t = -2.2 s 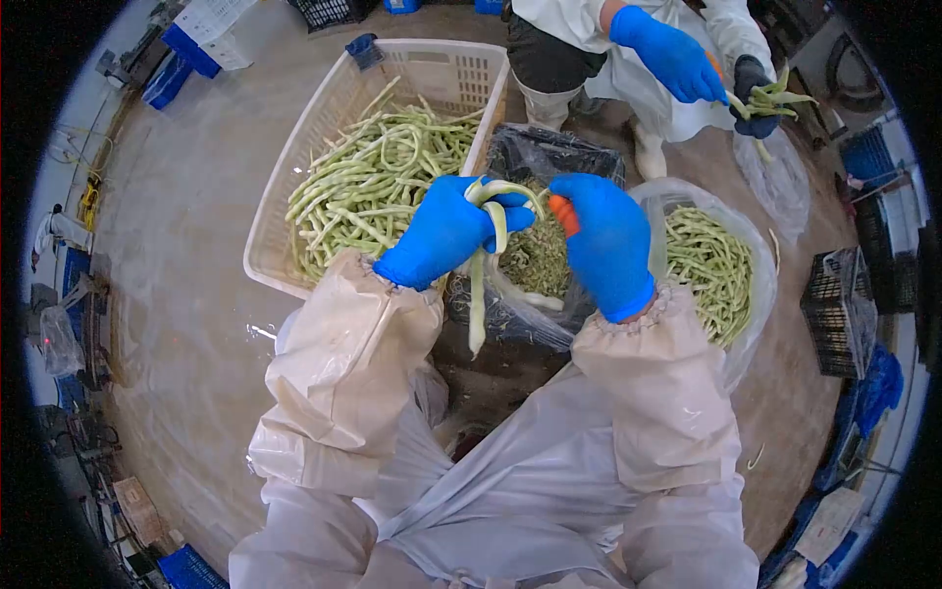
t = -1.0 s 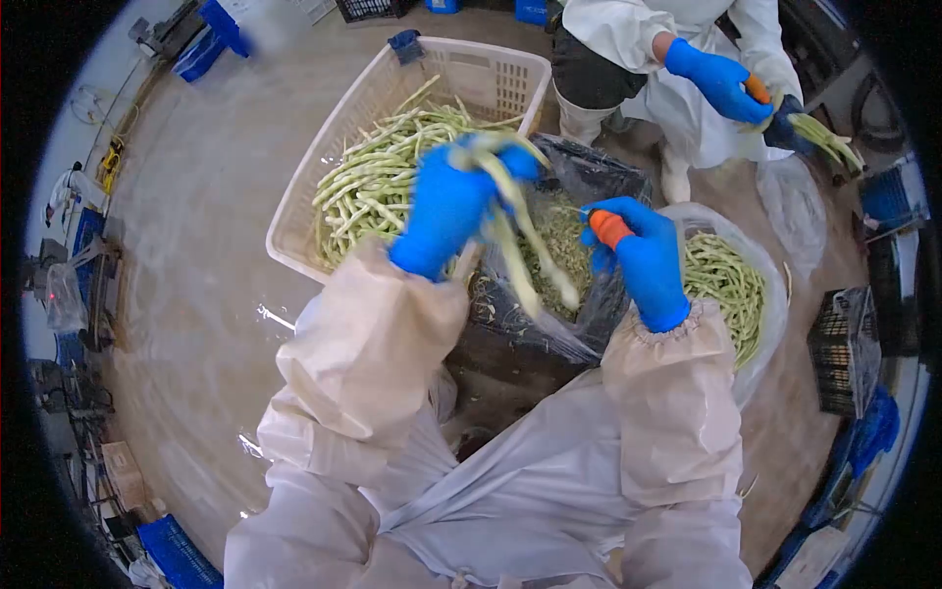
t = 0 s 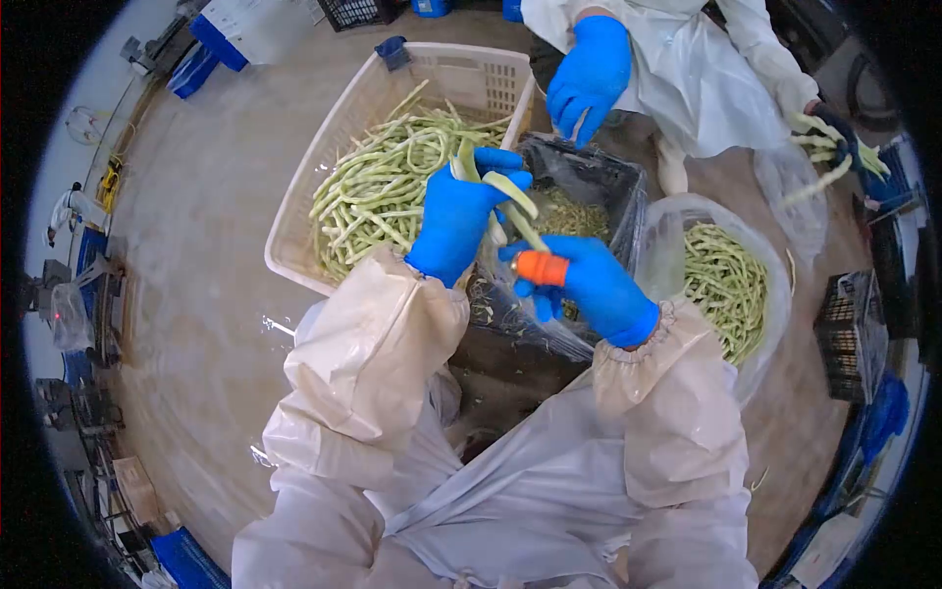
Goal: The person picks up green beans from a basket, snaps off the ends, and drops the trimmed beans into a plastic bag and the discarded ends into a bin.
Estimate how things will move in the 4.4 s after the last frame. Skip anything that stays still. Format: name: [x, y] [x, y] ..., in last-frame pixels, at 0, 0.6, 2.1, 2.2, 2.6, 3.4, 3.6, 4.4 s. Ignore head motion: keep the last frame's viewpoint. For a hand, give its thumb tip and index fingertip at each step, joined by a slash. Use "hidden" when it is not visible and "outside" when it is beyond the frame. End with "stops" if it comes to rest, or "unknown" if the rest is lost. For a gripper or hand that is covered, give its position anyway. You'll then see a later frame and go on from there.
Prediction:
small bunch of green beans: [497, 191] [495, 195] [553, 223] [552, 225] [506, 207] [502, 232] [512, 241] [528, 225]
left hand: [513, 184]/[513, 158] [509, 169]/[507, 161] [555, 231]/[559, 218] [553, 232]/[556, 219] [531, 185]/[532, 186] [522, 174]/[539, 183] [551, 224]/[558, 236] [521, 233]/[538, 216]
right hand: [528, 254]/[512, 269] [581, 209]/[589, 176] [578, 237]/[566, 218] [578, 231]/[571, 217] [595, 210]/[581, 208] [602, 209]/[583, 202] [589, 229]/[572, 222] [596, 224]/[580, 207]

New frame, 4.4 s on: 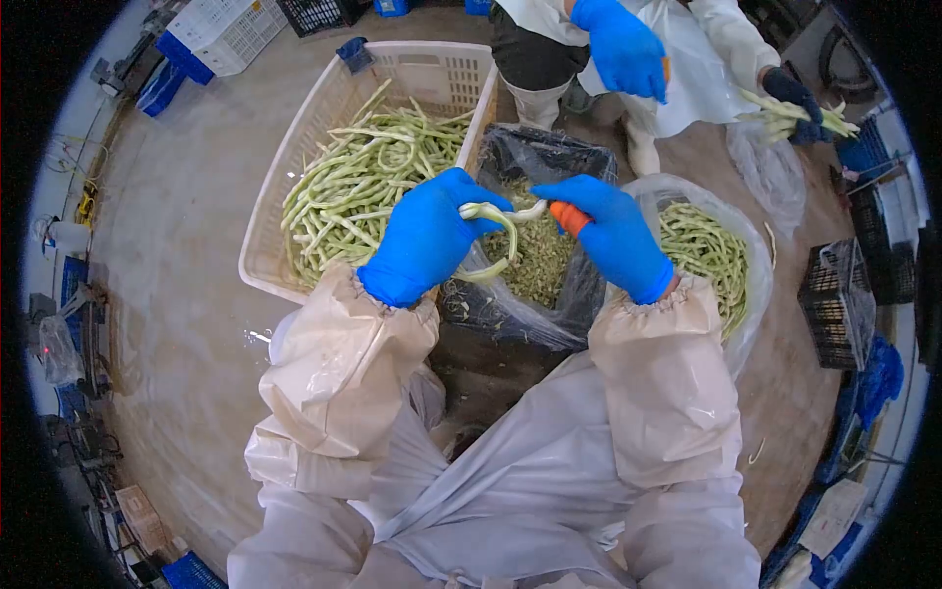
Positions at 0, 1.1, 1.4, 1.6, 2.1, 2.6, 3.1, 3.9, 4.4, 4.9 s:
small bunch of green beans: [492, 218] [382, 199] [435, 205] [442, 207] [486, 201] [494, 272] [503, 229] [499, 220] [498, 227] [280, 194]
left hand: [485, 227]/[501, 208] [358, 123]/[369, 114] [432, 141]/[455, 161] [439, 146]/[461, 168] [479, 158]/[493, 192] [525, 265]/[513, 286] [526, 218]/[527, 202] [512, 224]/[512, 211] [518, 214]/[509, 202] [264, 129]/[259, 123]
right hand: [562, 212]/[544, 196] [519, 220]/[514, 195] [478, 258]/[471, 241] [480, 255]/[471, 239] [533, 221]/[516, 206] [550, 210]/[524, 181] [556, 218]/[537, 204] [532, 233]/[517, 211] [537, 212]/[530, 208] [568, 195]/[569, 169]

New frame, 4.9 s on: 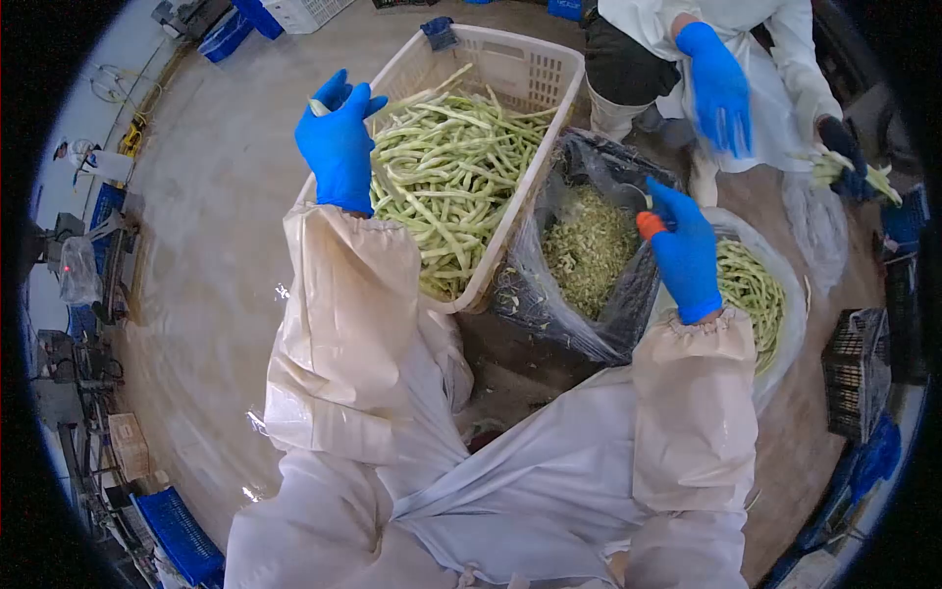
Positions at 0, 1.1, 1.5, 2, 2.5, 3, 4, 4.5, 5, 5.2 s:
small bunch of green beans: [361, 150] [582, 208] [582, 201] [564, 189] [508, 150] [547, 179] hidden hidden hidden hidden
left hand: [359, 81]/[350, 75] [582, 221]/[582, 199] [575, 210]/[573, 191] [546, 137]/[549, 131] [469, 94]/[475, 90] [530, 152]/[541, 153] [474, 132]/[502, 137] [511, 154]/[523, 149] [533, 156]/[539, 157] [534, 163]/[541, 156]
right hand: [647, 211]/[651, 186] [632, 210]/[619, 205] [623, 226]/[620, 207] [609, 248]/[603, 229] [596, 243]/[580, 232] [622, 223]/[613, 211] [723, 372]/[726, 367] [706, 357]/[712, 361] [675, 328]/[677, 326] [668, 330]/[675, 334]

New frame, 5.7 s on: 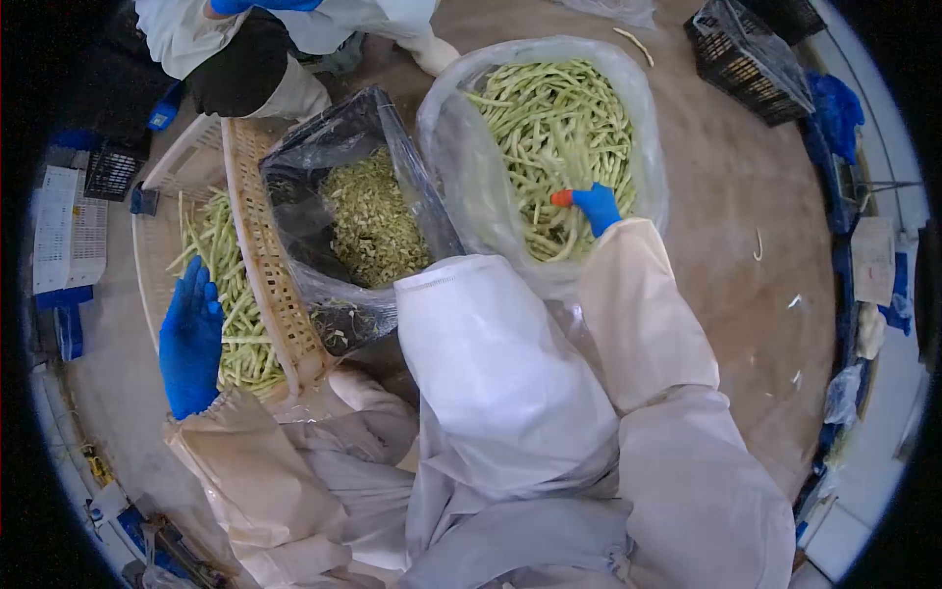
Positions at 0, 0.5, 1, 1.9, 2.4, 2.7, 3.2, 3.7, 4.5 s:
bunch of long green beans: [577, 218] [629, 123] [651, 82] [210, 313] [205, 305] [192, 299] [206, 309] [184, 313] [204, 296]
left hand: [180, 291]/[191, 265] [175, 294]/[190, 262] [167, 302]/[183, 267] [172, 313]/[220, 268] [226, 317]/[229, 272] [214, 309]/[219, 270] [223, 332]/[228, 285] [183, 294]/[190, 275] [233, 315]/[220, 285]
right hand: [559, 191]/[565, 182] [604, 121]/[603, 119] [618, 71]/[620, 72] [169, 329]/[177, 308] [197, 253]/[215, 267] [195, 195]/[212, 213] [205, 227]/[213, 246] [211, 334]/[203, 324] [243, 264]/[237, 252]

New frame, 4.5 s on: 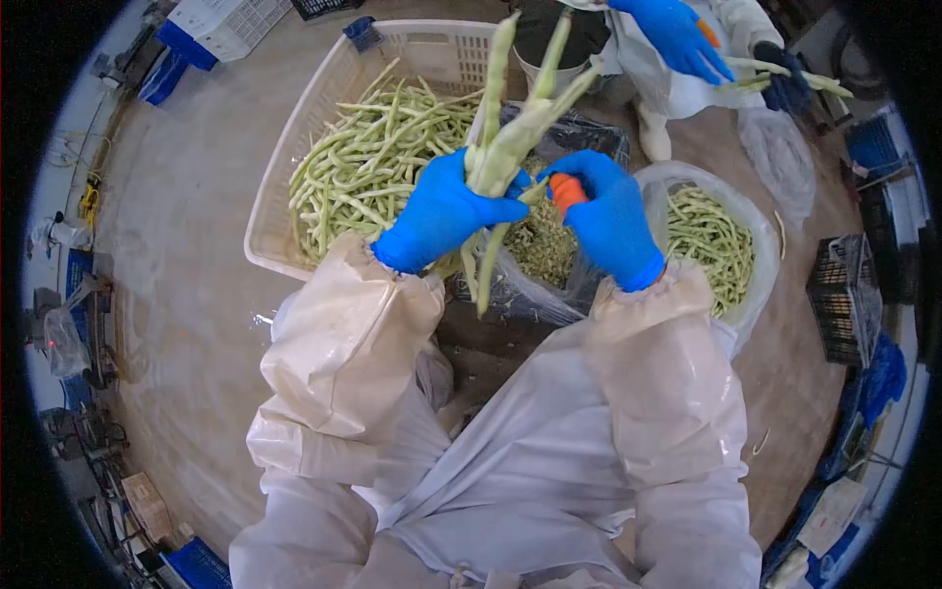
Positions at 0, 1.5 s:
bunch of long green beans: [492, 169] [439, 172]
left hand: [524, 211]/[517, 178] [448, 136]/[462, 132]
right hand: [557, 186]/[554, 172] [531, 194]/[523, 190]

